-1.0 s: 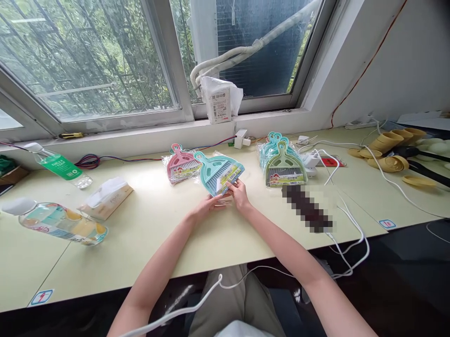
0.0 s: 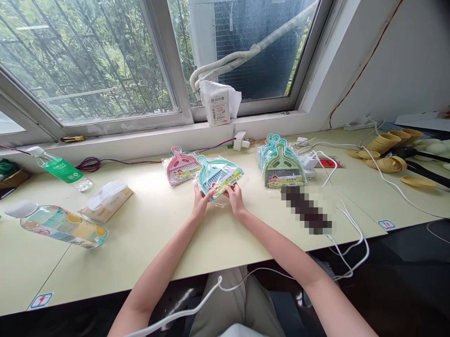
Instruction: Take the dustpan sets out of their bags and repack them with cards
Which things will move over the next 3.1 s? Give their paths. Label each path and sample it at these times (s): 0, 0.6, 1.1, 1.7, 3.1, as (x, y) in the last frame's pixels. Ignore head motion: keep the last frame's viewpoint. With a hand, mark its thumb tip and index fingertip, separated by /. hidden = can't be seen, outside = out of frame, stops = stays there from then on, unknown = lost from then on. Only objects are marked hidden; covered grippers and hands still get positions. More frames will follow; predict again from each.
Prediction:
left hand: (214, 189)/(204, 179) (219, 192)/(220, 185) (207, 189)/(204, 183) (205, 194)/(205, 187) (215, 188)/(209, 182)
right hand: (225, 185)/(226, 182) (228, 184)/(231, 181) (228, 180)/(225, 184) (228, 183)/(225, 184) (235, 182)/(238, 174)

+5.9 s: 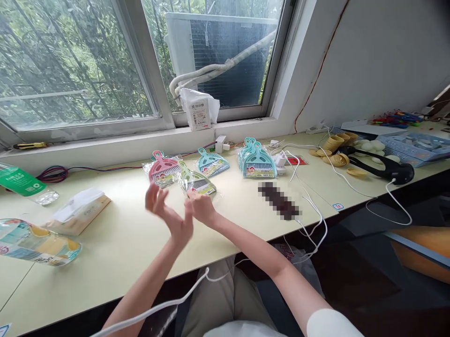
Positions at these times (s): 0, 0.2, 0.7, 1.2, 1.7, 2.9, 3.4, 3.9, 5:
green dustpan: (195, 182) (195, 174) (189, 180) (192, 183) (196, 177) (197, 190) (208, 201) (188, 194) (205, 206)
green hand brush: (196, 183) (196, 174) (190, 180) (193, 182) (196, 175) (195, 189) (204, 198) (227, 186) (204, 204)
colorful printed card: (202, 191) (202, 182) (196, 184) (200, 187) (204, 181) (239, 182) stops
clear plastic bag: (195, 182) (195, 175) (188, 181) (181, 177) (123, 187) (128, 191) stops
right hand: (187, 199)/(188, 198) (187, 196)/(188, 197) (201, 184)/(202, 186) (203, 186)/(207, 187) (208, 182)/(210, 182) (204, 183)/(203, 186) (211, 181)/(210, 189) (229, 173)/(225, 180) (207, 189)/(207, 182)

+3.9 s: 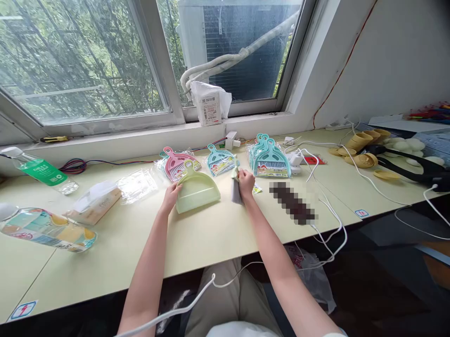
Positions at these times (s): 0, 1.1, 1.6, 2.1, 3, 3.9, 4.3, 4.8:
green dustpan: (196, 191) (213, 204) (214, 209) (213, 199) (205, 186) (197, 178) stops
green hand brush: (236, 184) (212, 202) (213, 207) (213, 198) (205, 186) (197, 176) stops
colorful printed card: (256, 188) (256, 188) (256, 188) (256, 188) (244, 186) (207, 182) (211, 182) (210, 177)
left hand: (183, 185)/(187, 183) (206, 194)/(208, 190) (209, 194)/(208, 199) (206, 195)/(209, 194) (193, 184)/(196, 182) (193, 186)/(191, 178) stops
right hand: (239, 171)/(234, 178) (215, 186)/(215, 180) (212, 191)/(213, 192) unknown

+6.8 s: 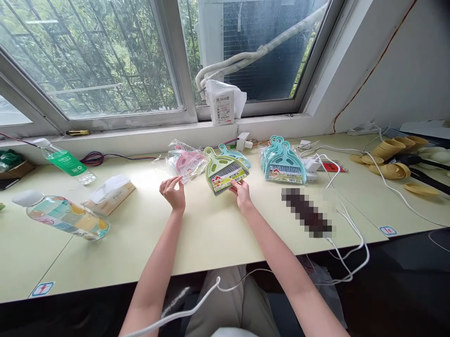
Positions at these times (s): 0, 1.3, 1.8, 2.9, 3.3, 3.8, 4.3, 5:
green dustpan: (225, 171) (210, 180) (217, 177) (212, 175) (213, 176) stops
green hand brush: (225, 169) (210, 177) (217, 175) (213, 173) (214, 174) stops
colorful printed card: (229, 179) (216, 188) (221, 183) stops
clear plastic bag: (186, 164) (192, 161) (207, 164) (201, 159) (203, 160) (206, 162) (207, 163) (212, 169)
left hand: (180, 181)/(183, 176) (184, 176)/(183, 170) (199, 180)/(206, 178) (199, 181)/(197, 174) (201, 183)/(200, 176) (202, 183)/(201, 177) (202, 183)/(201, 177) (206, 184)/(206, 179)
right hand: (231, 179)/(233, 178) (218, 187)/(220, 185) (222, 184)/(225, 183) stops

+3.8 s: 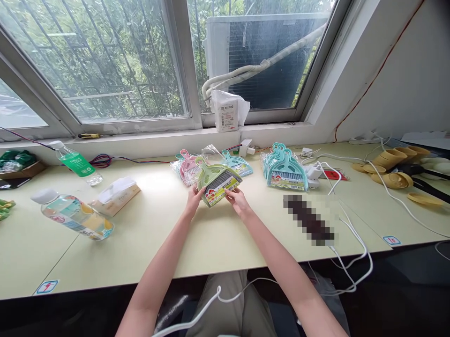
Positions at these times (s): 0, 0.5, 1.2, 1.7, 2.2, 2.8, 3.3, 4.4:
clear plastic bag: (210, 167) (211, 167) (215, 174) (220, 178) (223, 178) stops
left hand: (206, 187)/(205, 181) (206, 186)/(205, 181) (209, 188)/(210, 183) (219, 195)/(213, 183) (219, 193)/(211, 181) (219, 194)/(209, 180) (221, 194)/(223, 189) (219, 193)/(217, 187)
right hand: (225, 190)/(228, 187) (225, 189)/(227, 187) (225, 189)/(227, 188) (227, 189)/(230, 187) (236, 185)/(233, 184) (235, 182)/(233, 182) (231, 185)/(235, 183) (230, 184)/(230, 187)

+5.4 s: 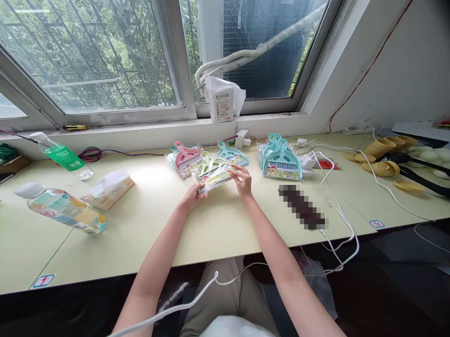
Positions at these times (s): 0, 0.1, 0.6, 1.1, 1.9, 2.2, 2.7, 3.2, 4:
green dustpan: (212, 172) (213, 172) (223, 171) (222, 170) (227, 166) (227, 168) (225, 169) (238, 163) (224, 155)
green hand brush: (212, 170) (213, 170) (223, 170) (222, 169) (227, 166) (226, 167) (225, 167) (238, 162) (224, 154)
colorful printed card: (216, 178) (217, 178) (224, 177) (224, 179) (227, 175) (227, 176) (226, 177) (240, 170) (227, 159)
clear plastic bag: (212, 173) (213, 173) (223, 172) (222, 171) (227, 168) (227, 169) (225, 170) (238, 164) (224, 155)
left hand: (206, 185)/(206, 182) (208, 186)/(210, 183) (216, 192)/(211, 176) (214, 185)/(197, 170) (211, 183)/(214, 180) (202, 181)/(202, 176) (210, 181)/(203, 172) (228, 176)/(225, 174) (229, 176)/(230, 167)
right hand: (230, 173)/(230, 170) (231, 174)/(230, 170) (237, 175)/(239, 167) (237, 175)/(239, 167) (241, 174)/(245, 166) (241, 174)/(244, 167) (240, 175)/(242, 167) (252, 165)/(253, 158) (254, 156)/(250, 151)

